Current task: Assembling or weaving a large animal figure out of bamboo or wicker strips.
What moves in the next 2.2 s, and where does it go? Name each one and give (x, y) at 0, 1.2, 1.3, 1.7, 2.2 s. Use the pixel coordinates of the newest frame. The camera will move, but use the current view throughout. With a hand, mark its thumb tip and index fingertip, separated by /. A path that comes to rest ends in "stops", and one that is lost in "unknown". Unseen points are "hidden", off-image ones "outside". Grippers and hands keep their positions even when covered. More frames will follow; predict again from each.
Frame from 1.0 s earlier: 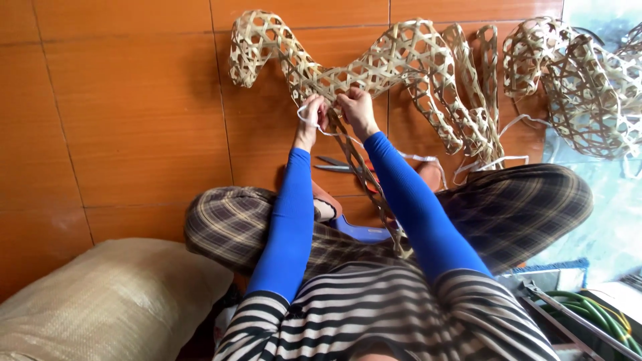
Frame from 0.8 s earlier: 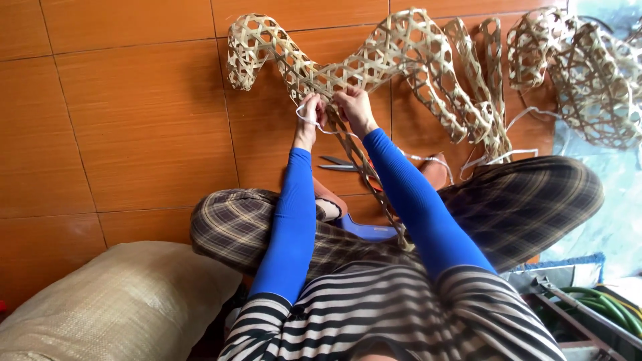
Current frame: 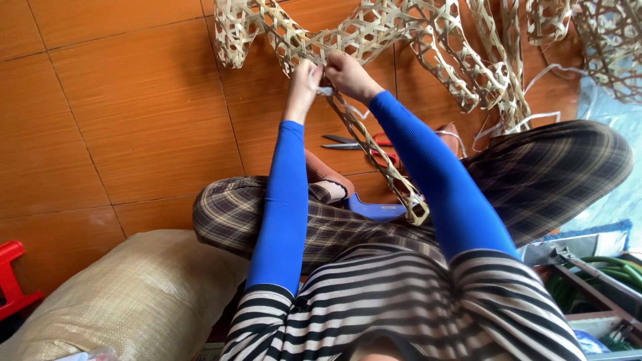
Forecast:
white tying string: (329, 92) (320, 61) (320, 63) (319, 69) (340, 91)
left hand: (318, 70)/(316, 76) (315, 56)/(317, 57) (316, 58)/(316, 61) (313, 71)/(303, 47) (320, 69)/(323, 71)
right hand: (327, 67)/(327, 72) (319, 74)/(319, 60) (320, 75)/(322, 68) (316, 74)/(322, 72) (331, 66)/(333, 64)

